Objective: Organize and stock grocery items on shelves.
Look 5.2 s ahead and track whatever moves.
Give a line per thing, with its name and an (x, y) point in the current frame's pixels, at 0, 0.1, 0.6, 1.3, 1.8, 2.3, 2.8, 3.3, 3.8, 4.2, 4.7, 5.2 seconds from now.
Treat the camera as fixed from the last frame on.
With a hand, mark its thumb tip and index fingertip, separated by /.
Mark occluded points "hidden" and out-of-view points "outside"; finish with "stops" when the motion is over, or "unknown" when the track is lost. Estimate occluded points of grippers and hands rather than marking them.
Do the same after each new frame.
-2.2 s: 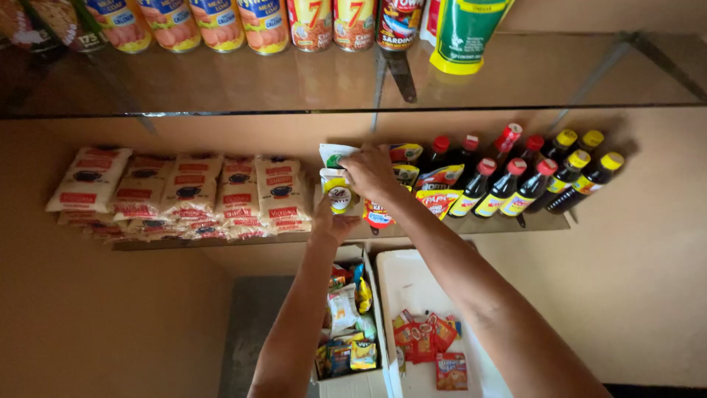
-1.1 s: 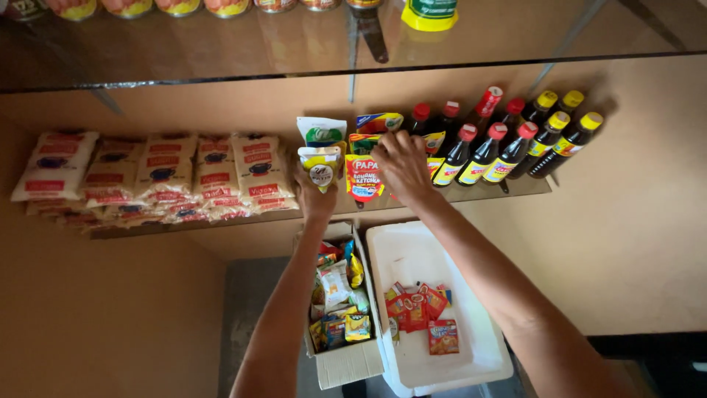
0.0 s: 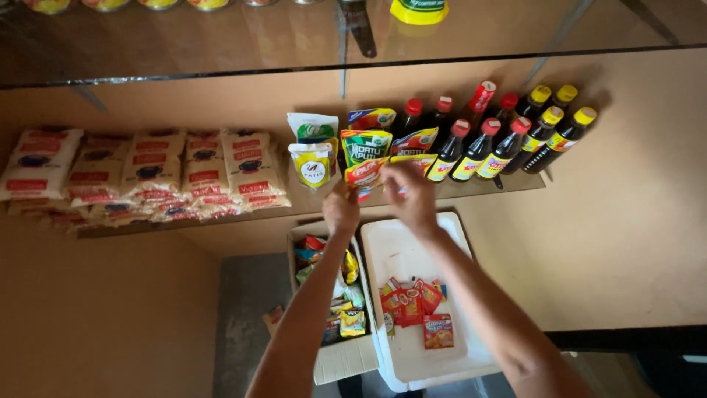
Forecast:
Papa banana ketchup pouch: (363, 177) (350, 185) (318, 185) (325, 171) (328, 173) (327, 170) (327, 178) stops
Papa banana ketchup pouch: (415, 165) (415, 165) (415, 165) (415, 165) (415, 165) (415, 165) (415, 165) (415, 165) (415, 185) (396, 181) (380, 172) (377, 174)
left hand: (359, 188)/(352, 188) (345, 191)/(337, 188) (319, 200)/(286, 176) (330, 189)/(310, 171) (326, 190)/(316, 182) (329, 190)/(300, 163) (332, 196)/(297, 172) (343, 219)/(319, 194) (394, 212)/(377, 179) (381, 214)/(370, 180) (377, 204)/(363, 184) (379, 209)/(370, 185)
right hand: (387, 177)/(383, 170) (368, 198)/(364, 186) (326, 202)/(336, 182) (331, 188)/(335, 175) (332, 190)/(336, 173) (328, 189)/(335, 170) (333, 196)/(340, 181) (413, 187)/(441, 172) (397, 195)/(410, 178) (383, 194)/(397, 181) (381, 189)/(390, 183) (379, 191)/(389, 184)

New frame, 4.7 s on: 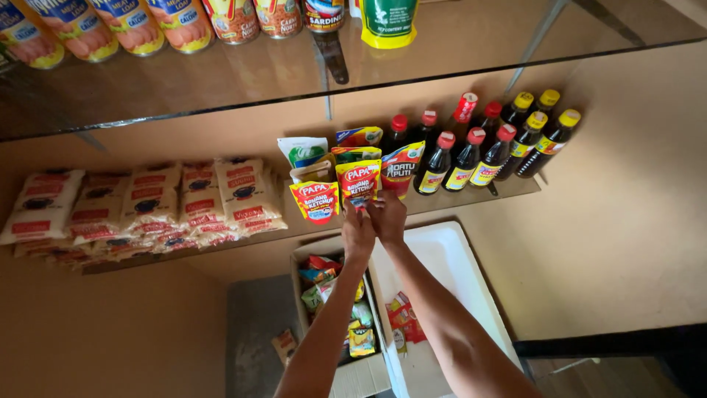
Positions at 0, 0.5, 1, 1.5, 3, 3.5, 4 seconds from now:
left hand: (362, 215)/(348, 197) (365, 220)/(354, 197) (326, 229)/(314, 209) (323, 239)/(300, 219) (510, 249)/(513, 215) (463, 343)/(467, 316) (436, 382)/(433, 365)
right hand: (365, 201)/(374, 194) (364, 202)/(373, 195) (407, 195)/(418, 180) (392, 196)/(399, 178) (521, 239)/(547, 215) (507, 344)/(517, 327) (464, 375)/(466, 364)

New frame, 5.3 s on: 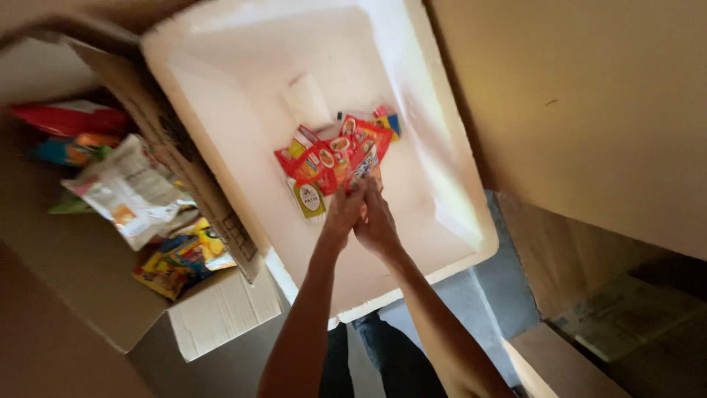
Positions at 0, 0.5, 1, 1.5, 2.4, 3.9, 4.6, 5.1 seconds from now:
left hand: (366, 184)/(364, 174) (354, 279)/(377, 226) unknown
right hand: (357, 210)/(367, 176) (555, 156)/(554, 96) unknown

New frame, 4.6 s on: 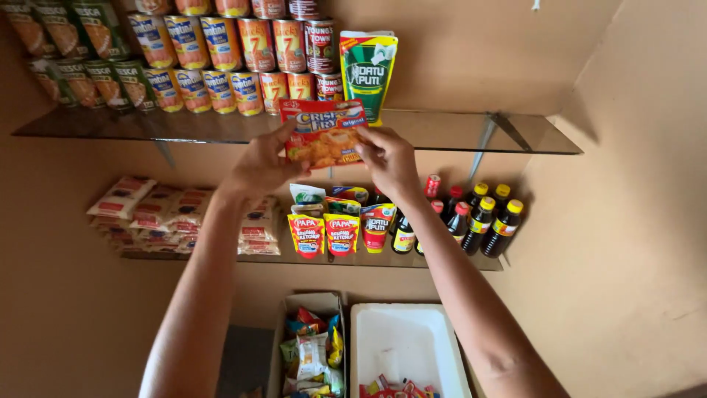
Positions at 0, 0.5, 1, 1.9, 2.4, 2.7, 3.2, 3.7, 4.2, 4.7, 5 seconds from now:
red Crispy Fry packet: (323, 133) (297, 120) (303, 129) (309, 110) (308, 110) (306, 105) (311, 111) (294, 162) stops
left hand: (310, 164)/(300, 119) (283, 147)/(278, 109) (286, 145)/(284, 132) (307, 144)/(313, 111) (314, 128)/(313, 110) (313, 128)/(310, 109) (309, 134)/(306, 108) (340, 154)/(348, 103) (427, 267)/(439, 233) (418, 395)/(431, 369) outside
right hand: (357, 146)/(358, 129) (331, 132)/(334, 124) (333, 133)/(342, 138) (331, 141)/(321, 116) (336, 138)/(328, 119) (339, 136)/(330, 115) (340, 139)/(339, 116) (378, 148)/(371, 106) (438, 262)/(443, 232) outside/(445, 369) outside

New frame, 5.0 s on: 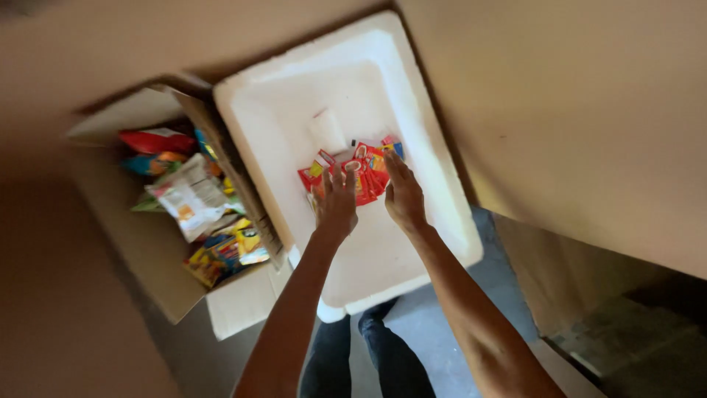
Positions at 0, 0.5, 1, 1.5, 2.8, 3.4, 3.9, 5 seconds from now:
red Crispy Fry packet: (358, 182) (365, 161) (365, 160) (317, 275) hidden hidden hidden hidden
left hand: (346, 200)/(352, 164) (369, 182)/(359, 165) (355, 163)/(348, 165) (337, 199)/(329, 191) unknown
right hand: (394, 181)/(387, 151) (370, 176)/(377, 165) (362, 191)/(360, 182) (373, 200)/(375, 175) unknown

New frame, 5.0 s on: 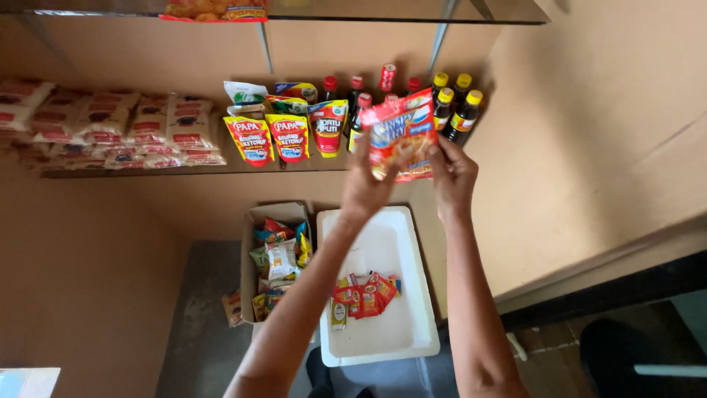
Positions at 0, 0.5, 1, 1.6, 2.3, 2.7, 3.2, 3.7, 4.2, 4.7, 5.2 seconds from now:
red Crispy Fry packet: (400, 137) (413, 155) (404, 154) (399, 120) outside outside outside outside outside outside outside
left hand: (390, 151)/(361, 128) (388, 142)/(399, 141) (369, 137)/(386, 141) (374, 108)/(377, 86) outside outside outside outside outside outside outside
right hand: (430, 145)/(430, 132) (446, 138)/(437, 135) (438, 132)/(431, 145) (424, 104)/(414, 92) outside outside outside outside outside outside outside

